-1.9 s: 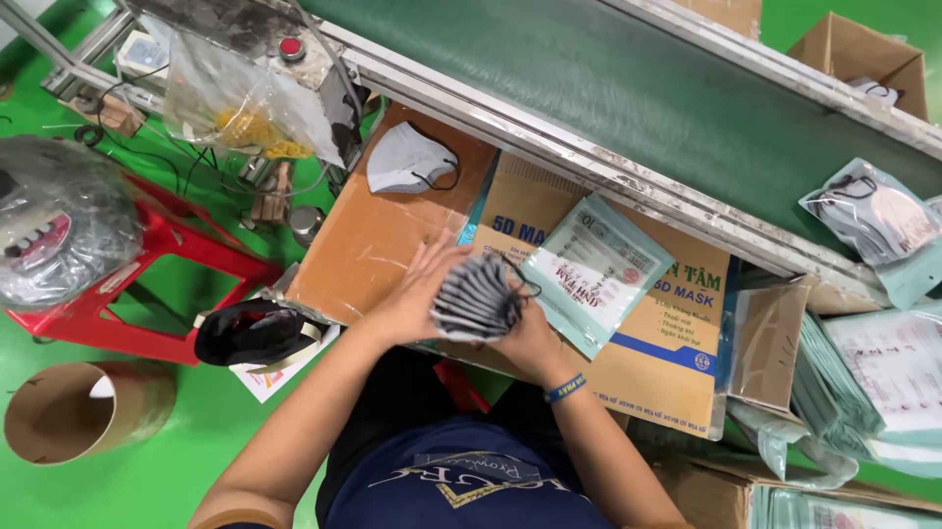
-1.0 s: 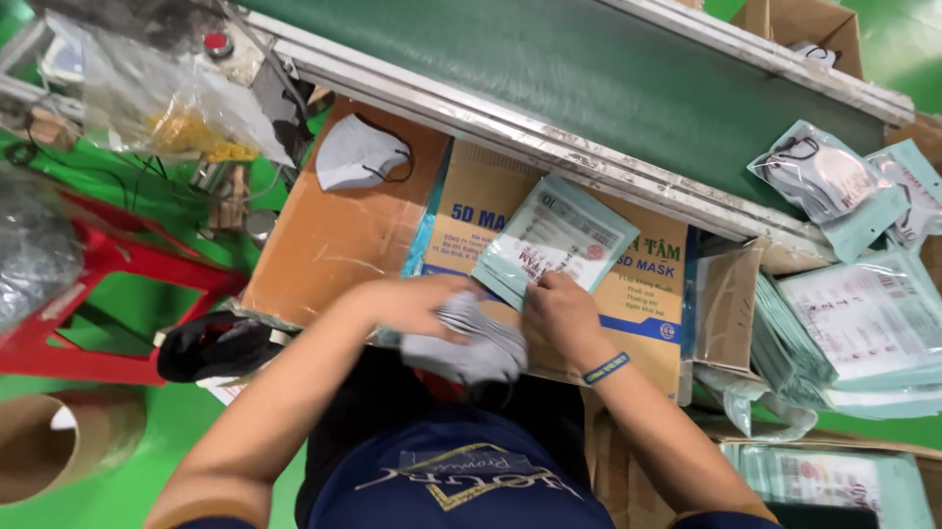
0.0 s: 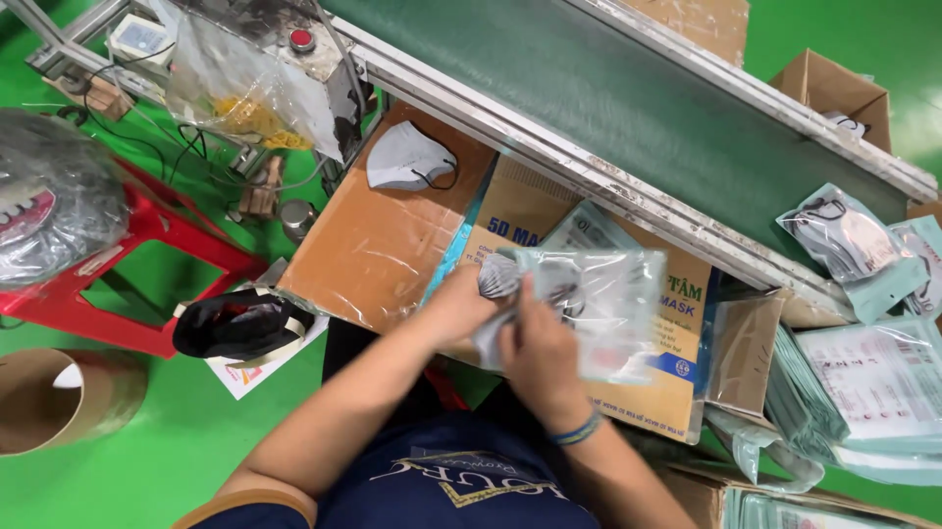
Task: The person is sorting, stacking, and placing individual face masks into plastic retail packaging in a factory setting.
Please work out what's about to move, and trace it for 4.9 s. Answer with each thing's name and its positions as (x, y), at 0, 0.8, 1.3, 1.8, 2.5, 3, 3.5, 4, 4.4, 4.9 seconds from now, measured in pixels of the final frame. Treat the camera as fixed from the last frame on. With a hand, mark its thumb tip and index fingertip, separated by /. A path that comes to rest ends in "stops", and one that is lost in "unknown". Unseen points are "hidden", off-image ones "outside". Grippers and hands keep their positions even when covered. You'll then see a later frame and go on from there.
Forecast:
stack of grey face masks: (527, 294) hidden hidden hidden (818, 171) stops
teal plastic mask pouch: (586, 312) (550, 386) (524, 375) (489, 359) (828, 178) stops
stack of grey face masks: hidden outside outside outside outside outside (547, 266) (480, 308) (506, 300) (500, 305)
left hand: (512, 310)/(517, 297) (517, 420)/(517, 424) unknown
right hand: (519, 321)/(526, 281) (546, 406)/(543, 383) unknown

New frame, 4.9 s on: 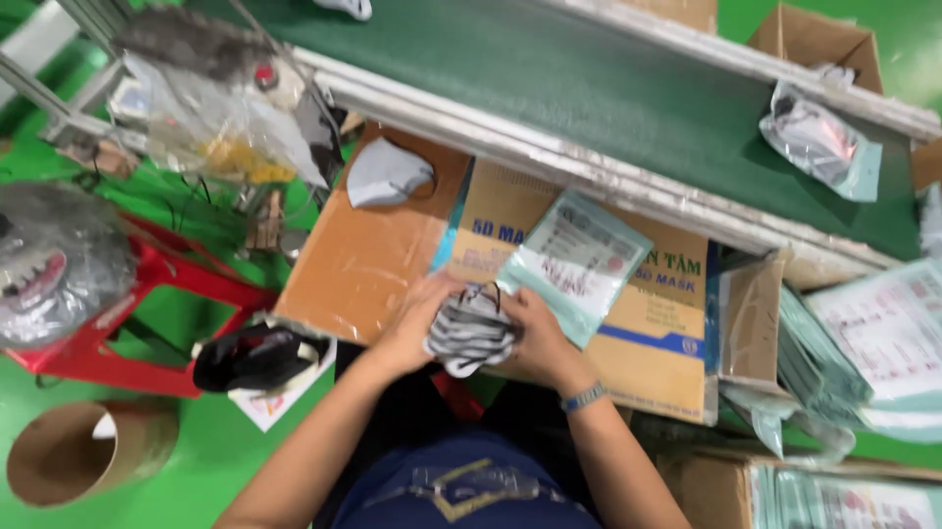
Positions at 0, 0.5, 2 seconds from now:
stack of grey face masks: (471, 328) (476, 309) (502, 303)
left hand: (460, 339)/(462, 291) (462, 320)/(463, 276) (493, 314)/(507, 290)
right hand: (484, 355)/(490, 301) (488, 338)/(491, 298) (561, 270)/(543, 262)

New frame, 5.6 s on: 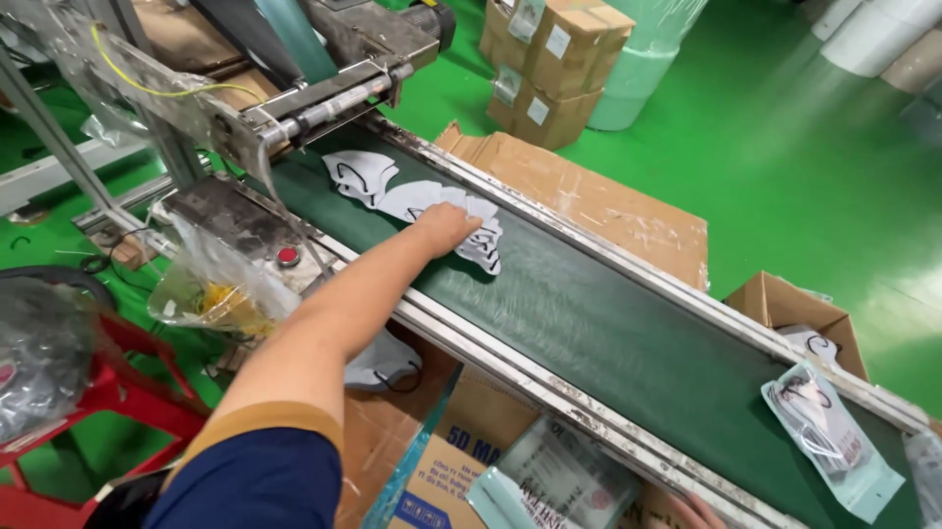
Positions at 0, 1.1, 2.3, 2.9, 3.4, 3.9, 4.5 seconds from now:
stack of grey face masks: (449, 220) outside outside outside outside (499, 526) outside
teal plastic mask pouch: (556, 482) (556, 482) (547, 521) (559, 506) outside outside outside
left hand: (461, 234)/(472, 228) outside/(438, 506) outside/(436, 527) outside outside outside/(492, 514) outside

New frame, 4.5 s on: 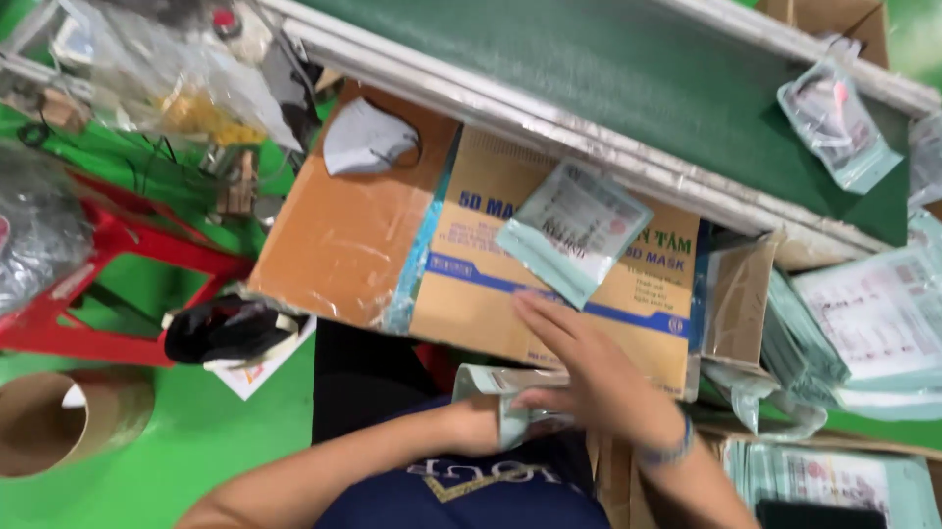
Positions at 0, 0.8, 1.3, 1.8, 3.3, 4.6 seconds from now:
stack of grey face masks: (527, 403) (531, 396) (514, 411) (715, 216) (812, 158) (812, 158)
teal plastic mask pouch: (515, 403) (533, 384) (514, 402) (734, 195) (819, 155) (819, 155)
stack of grey face masks: hidden hidden outside outside (555, 292) (505, 312)
left hand: (535, 427)/(558, 404) (493, 371)/(488, 354) (473, 393)/(461, 382) (456, 298)/(445, 288) (461, 300)/(484, 252) (441, 309)/(451, 279)
right hand: (514, 398)/(508, 326) (572, 354)/(570, 348) (548, 383)/(544, 378) (812, 187)/(809, 206) (490, 319)/(513, 261) (503, 324)/(510, 286)

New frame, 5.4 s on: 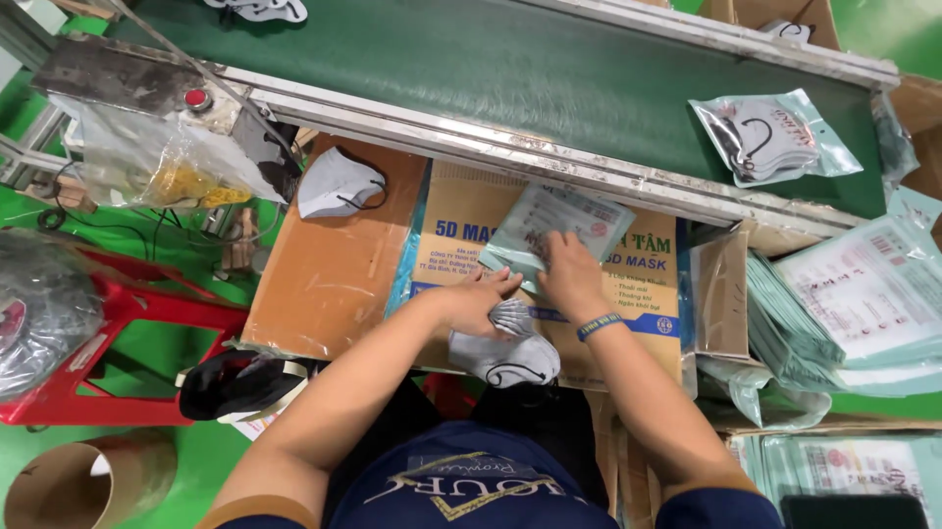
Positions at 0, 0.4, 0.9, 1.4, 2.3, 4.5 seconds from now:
stack of grey face masks: (505, 344) (493, 302) (511, 255) (540, 382) (518, 377) (769, 132)
teal plastic mask pouch: (558, 235) (559, 256) (552, 262) (544, 370) (524, 353) (771, 127)
stack of grey face masks: (261, 9) (261, 9) (261, 9) (261, 9) (261, 9) (452, 37)
left hand: (505, 347)/(519, 287) (474, 301)/(492, 281) (488, 277)/(496, 257) (523, 376)/(526, 363) (468, 364)/(458, 343) (429, 55)/(411, 9)
right hand: (540, 266)/(544, 253) (549, 265)/(533, 258) (495, 300)/(498, 255) (524, 359)/(517, 313) (569, 361)/(573, 333) unknown

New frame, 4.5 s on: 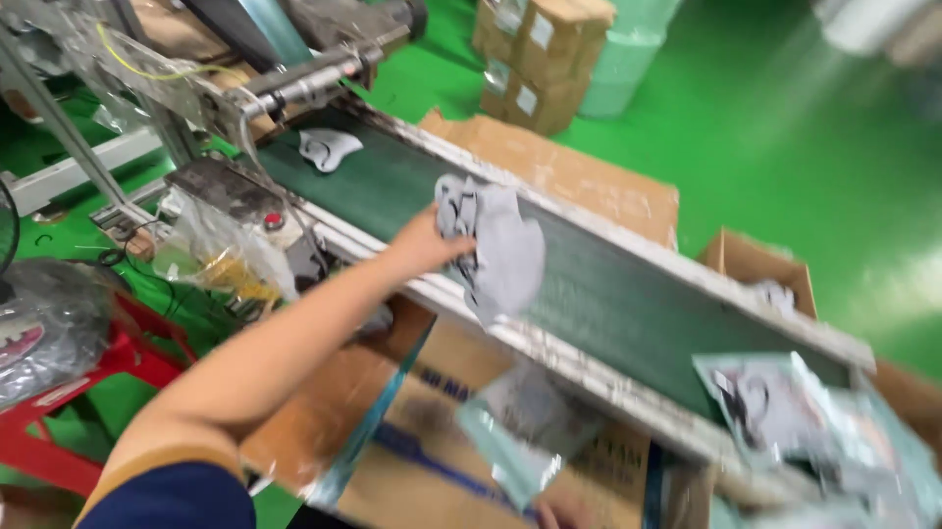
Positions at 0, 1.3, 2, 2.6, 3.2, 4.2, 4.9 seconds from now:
stack of grey face masks: (493, 247) (372, 495) (403, 497) (445, 520) (427, 474) hidden outside
teal plastic mask pouch: (530, 426) (530, 426) (530, 426) (539, 427) (525, 454) outside outside
left hand: (472, 249)/(471, 213) (399, 507)/(417, 456) outside/(420, 469) (453, 523)/(486, 467) (432, 472)/(456, 455) outside outside

